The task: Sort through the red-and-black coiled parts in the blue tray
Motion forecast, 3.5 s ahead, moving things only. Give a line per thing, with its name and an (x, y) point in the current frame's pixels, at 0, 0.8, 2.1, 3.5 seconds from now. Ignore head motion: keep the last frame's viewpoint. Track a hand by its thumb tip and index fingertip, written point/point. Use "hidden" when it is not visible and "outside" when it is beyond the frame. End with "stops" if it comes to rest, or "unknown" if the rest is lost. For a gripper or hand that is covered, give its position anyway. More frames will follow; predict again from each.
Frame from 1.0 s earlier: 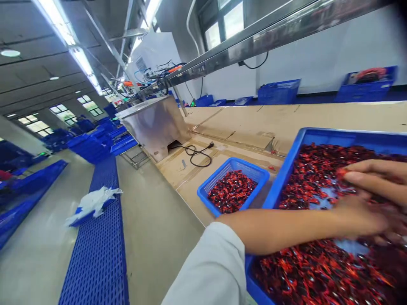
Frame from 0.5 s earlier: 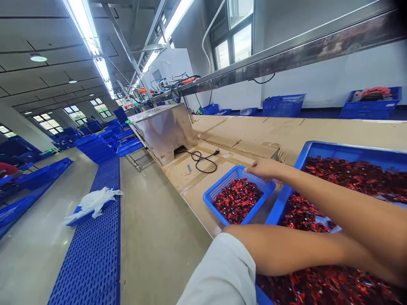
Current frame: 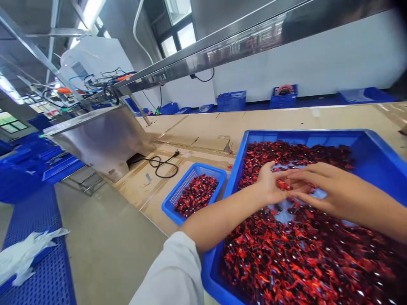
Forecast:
handful of red-and-black coiled parts: (283, 184) (315, 172) (321, 170) (330, 177)
left hand: (276, 166)/(299, 172) (320, 177)/(321, 163) (313, 172)/(321, 159) (339, 185)/(338, 171)

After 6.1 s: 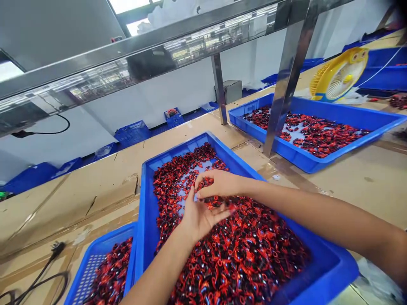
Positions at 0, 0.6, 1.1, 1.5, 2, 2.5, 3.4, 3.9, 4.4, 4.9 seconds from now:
small bunch of red-and-black coiled parts: hidden hidden hidden hidden hidden hidden (212, 169) (215, 173) (222, 166) (220, 170)
left hand: (196, 185)/(214, 190) (204, 193)/(214, 193) (203, 190)/(221, 190) (201, 190)/(222, 187) (199, 189)/(222, 187) (198, 189)/(221, 189) (198, 187)/(216, 189) (199, 188)/(216, 191) (201, 187)/(219, 191) (202, 188)/(221, 192)

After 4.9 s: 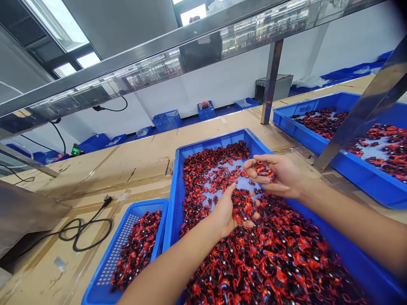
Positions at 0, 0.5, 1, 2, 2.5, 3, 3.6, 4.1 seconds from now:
small bunch of red-and-black coiled parts: (263, 170) (255, 171) (251, 174) (249, 171) (251, 172) (252, 179) (251, 180) (254, 163)
left hand: (235, 184)/(255, 194) (235, 186)/(255, 196) (235, 186)/(257, 196) (238, 187)/(259, 197) (236, 183)/(255, 193) (242, 182)/(255, 189) (241, 182)/(263, 186) (239, 183)/(254, 194)
right hand: (253, 158)/(248, 165) (250, 158)/(244, 159) (254, 176)/(245, 163) (252, 180)/(241, 163) (247, 179)/(242, 169) (245, 187)/(243, 182) (243, 186)/(248, 183) (251, 154)/(251, 157)

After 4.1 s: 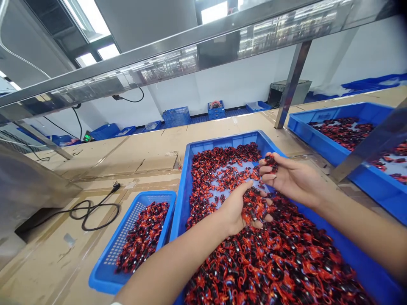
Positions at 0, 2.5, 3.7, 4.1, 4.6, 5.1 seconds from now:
handful of red-and-black coiled parts: (255, 207) (227, 189) (228, 194) (227, 191) (228, 188) (225, 193)
left hand: (251, 183)/(266, 196) (226, 170)/(238, 173) (231, 173)/(253, 191) (228, 171)/(248, 187) (231, 170)/(234, 183) (225, 174)/(230, 189)
right hand: (269, 155)/(267, 157) (225, 181)/(220, 171) (236, 190)/(225, 185) (238, 184)/(233, 183) (241, 179)/(237, 176) (243, 183)/(233, 175)

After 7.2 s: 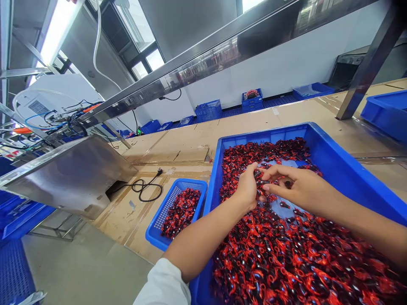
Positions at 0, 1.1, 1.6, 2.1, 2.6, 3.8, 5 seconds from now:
handful of red-and-black coiled parts: (261, 184) (263, 182) (261, 180) (255, 177) (257, 178) (266, 186) (268, 187)
left hand: (257, 162)/(265, 173) (259, 164)/(271, 173) (257, 163)/(268, 171) (250, 161)/(262, 167) (252, 159)/(263, 166) (268, 167)/(275, 181) (270, 160)/(273, 185)
right hand: (263, 184)/(264, 184) (288, 152)/(283, 155) (286, 153)/(281, 165) (265, 176)/(276, 186) (269, 167)/(273, 183) (267, 182)/(277, 184) (277, 162)/(282, 170)

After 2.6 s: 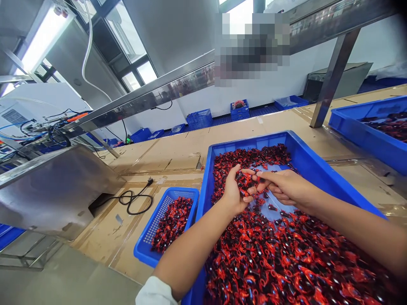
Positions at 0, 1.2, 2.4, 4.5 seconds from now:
handful of red-and-black coiled parts: (245, 183) (254, 191) (254, 191) (253, 194)
left hand: (240, 165)/(250, 172) (255, 172)/(261, 185) (255, 166)/(259, 189) (257, 174)/(257, 184)
right hand: (255, 172)/(260, 187) (254, 186)/(263, 188) (261, 167)/(266, 175) unknown

